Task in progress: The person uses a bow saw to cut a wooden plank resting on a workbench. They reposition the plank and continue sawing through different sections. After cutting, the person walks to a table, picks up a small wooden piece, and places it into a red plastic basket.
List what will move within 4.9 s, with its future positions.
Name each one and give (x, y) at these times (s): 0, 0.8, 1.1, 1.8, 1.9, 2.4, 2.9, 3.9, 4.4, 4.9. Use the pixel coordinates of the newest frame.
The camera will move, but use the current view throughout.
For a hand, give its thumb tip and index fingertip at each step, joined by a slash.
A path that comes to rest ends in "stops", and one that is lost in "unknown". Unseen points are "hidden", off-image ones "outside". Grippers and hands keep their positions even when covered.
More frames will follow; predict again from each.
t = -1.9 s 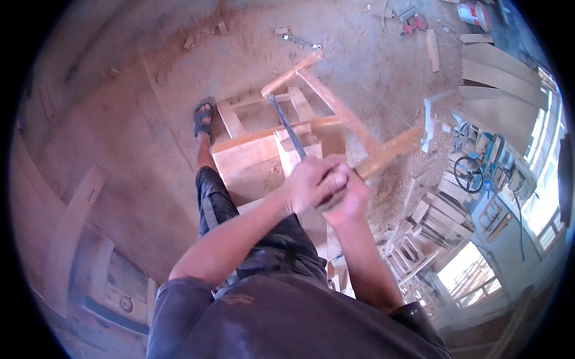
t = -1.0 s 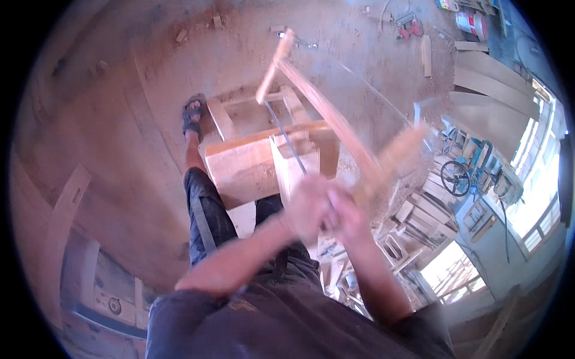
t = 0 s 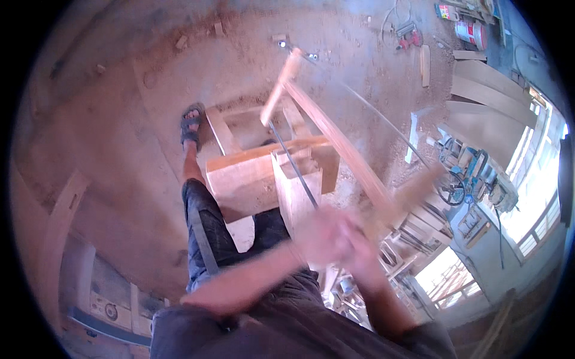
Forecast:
wooden bow saw: (336, 138) (338, 135) (308, 109) (311, 111) (326, 113) (388, 171) (369, 234) (400, 197) (365, 102) (353, 107)
long curved wooden plank: (296, 197) (296, 197) (296, 197) (297, 225) (297, 220) (311, 222) (316, 232) (284, 174) stops
left hand: (348, 240)/(352, 224) (356, 228)/(354, 211) (318, 186)/(323, 169) (270, 200)/(277, 203) (271, 202)/(277, 205) (287, 149)/(277, 144) (273, 150)/(260, 152) (248, 124)/(244, 126) (360, 208)/(363, 182) (374, 251)/(394, 214)
right hand: (345, 222)/(334, 212) (349, 212)/(340, 207) (316, 174)/(315, 178) (309, 180)/(316, 185) (323, 193)/(330, 198) (349, 239)/(356, 246) (333, 261)/(330, 269) (358, 275)/(360, 276) (361, 209)/(358, 218) (371, 247)/(367, 253)

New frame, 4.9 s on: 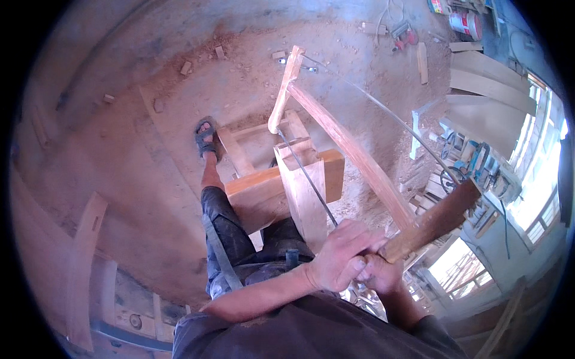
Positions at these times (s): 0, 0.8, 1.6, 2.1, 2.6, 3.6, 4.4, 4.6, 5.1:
wooden bow saw: (350, 149) (315, 109) (348, 132) (349, 131) (351, 135) (345, 135) (309, 109) (335, 129) (324, 120)
left hand: (363, 262)/(381, 233) (331, 177)/(336, 182) (383, 236)/(383, 209) (391, 237)/(387, 204) (386, 236)/(382, 215) (380, 226)/(377, 209) (328, 156)/(331, 166) (368, 221)/(369, 190) (358, 189)/(351, 173)
right hand: (365, 256)/(362, 261) (330, 173)/(323, 174) (377, 229)/(365, 218) (371, 230)/(360, 215) (383, 227)/(366, 223) (362, 205)/(355, 207) (322, 155)/(316, 156) (356, 205)/(346, 194) (350, 180)/(344, 180)

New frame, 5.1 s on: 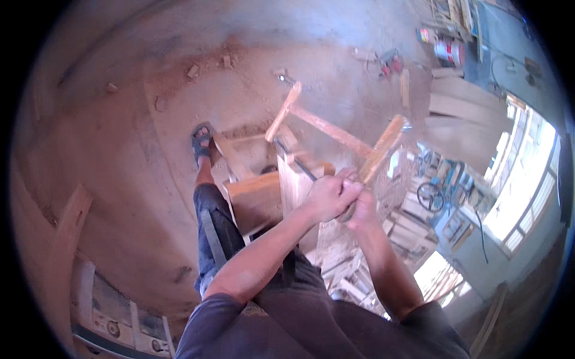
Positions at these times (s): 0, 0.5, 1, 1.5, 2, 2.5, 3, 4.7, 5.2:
wooden bow saw: (331, 131) (366, 148) (349, 144) (351, 123) (342, 128) (282, 88) (331, 83) (396, 14) (353, 114)
long curved wooden plank: (296, 199) (296, 199) (296, 199) (296, 199) (296, 199) (296, 199) (296, 199) (296, 199) (304, 239)
left hand: (358, 186)/(349, 176) (197, 220)/(196, 206) (155, 291)/(153, 289) (54, 209)/(52, 194) (123, 256)/(126, 257) (48, 183)/(50, 173) (89, 86)/(91, 86) (344, 192)/(331, 196) (290, 190)/(274, 200)
right hand: (349, 181)/(344, 181) (371, 167)/(373, 177) (347, 159)/(352, 164) (359, 155)/(361, 162) (353, 121)/(354, 132) (274, 108)/(276, 110) (320, 100)/(323, 105) (421, 55)/(425, 57) (395, 138)/(399, 140)

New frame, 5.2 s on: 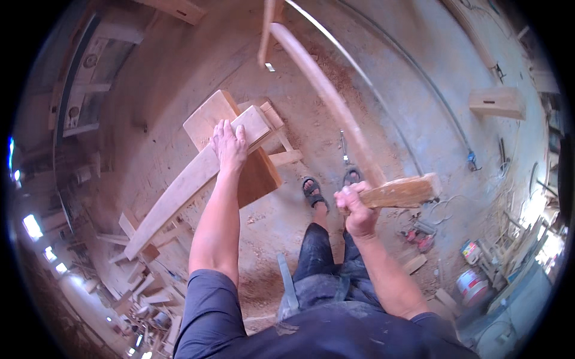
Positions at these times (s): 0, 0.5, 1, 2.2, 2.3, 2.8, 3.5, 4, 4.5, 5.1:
wooden bow saw: (332, 103) (279, 119) (277, 105) (277, 137) (285, 136) (286, 100) (318, 108) (308, 116) (301, 116) (282, 94)
long curved wooden plank: (193, 180) (206, 160) (202, 150) (206, 144) (212, 141) (201, 151) (192, 163) (195, 168) (189, 169) (189, 169)
left hand: (238, 129)/(225, 123) (238, 121)/(236, 127) (240, 123)/(238, 128) (239, 123)/(237, 127) (239, 126)/(237, 130) (248, 127)/(236, 125) (276, 175)/(255, 154) (266, 160)/(252, 143) (258, 143)/(256, 149) (262, 143)/(258, 149)
right hand: (347, 188)/(348, 197) (305, 192)/(306, 197) (292, 181)/(293, 187) (300, 201)/(303, 196) (302, 202)/(306, 197) (304, 180)/(305, 185) (317, 194)/(319, 198) (314, 198)/(317, 204) (313, 196)/(318, 202) (297, 149)/(302, 154)

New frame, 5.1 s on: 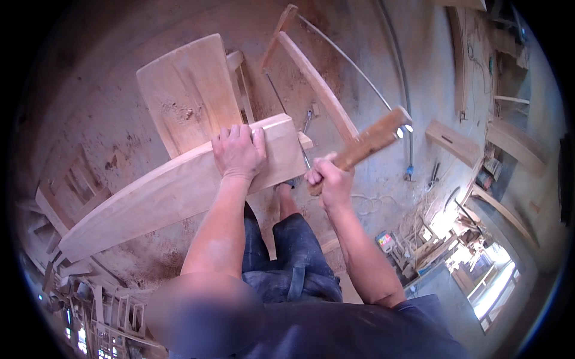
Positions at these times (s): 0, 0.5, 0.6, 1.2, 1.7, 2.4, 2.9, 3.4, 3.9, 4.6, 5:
wooden bow saw: (322, 90) (325, 90) (323, 91) (330, 116) (333, 129) (323, 110) (317, 108) (323, 132) (339, 163) (325, 121) (341, 113)
left hand: (259, 133)/(248, 138) (259, 134)/(248, 138) (257, 139)/(247, 142) (254, 137)/(246, 142) (250, 133)/(245, 136) (251, 135)/(245, 138) (248, 135)/(243, 138) (244, 131)/(239, 135) (240, 128)/(235, 132) (247, 134)/(243, 137) (252, 136)/(242, 126)
right hand: (322, 167)/(329, 178) (329, 173)/(333, 184) (323, 173)/(329, 184) (333, 208)/(341, 219) (336, 221)/(338, 231) (324, 198)/(325, 207) (316, 195)/(320, 205) (327, 214)/(331, 221) (337, 242)/(339, 253) (329, 209)/(330, 218) (333, 205)/(336, 215)

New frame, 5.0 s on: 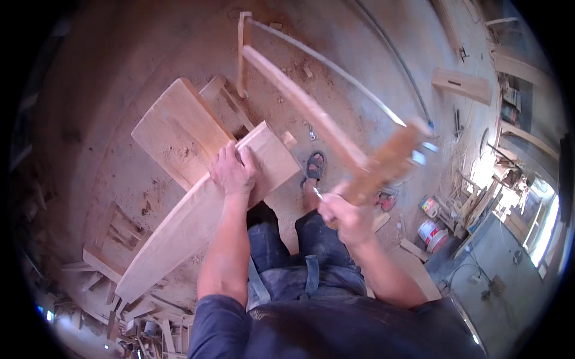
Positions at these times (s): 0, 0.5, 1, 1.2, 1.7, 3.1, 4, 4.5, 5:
wooden bow saw: (305, 104) (322, 120) (310, 118) (314, 117) (374, 126) (296, 102) (294, 118) (259, 77) (302, 112)
long curved wooden plank: (193, 220) (205, 218) (206, 216) (212, 212) (211, 196) (180, 212) (173, 204) stops
left hand: (245, 151)/(234, 145) (273, 181)/(261, 155) (271, 187)/(264, 158) (273, 181)/(267, 155) (296, 162)/(293, 146) (241, 136)/(232, 137) (243, 139)/(235, 141) (251, 142)/(240, 142) (249, 142)/(238, 144)
right hand: (326, 195)/(332, 205) (340, 206)/(345, 212) (337, 202)/(342, 207) (338, 199)/(343, 202) (364, 196)/(363, 202) (318, 207)/(324, 213) (326, 229)/(331, 238) (284, 161)/(297, 172) (326, 220)/(341, 238)

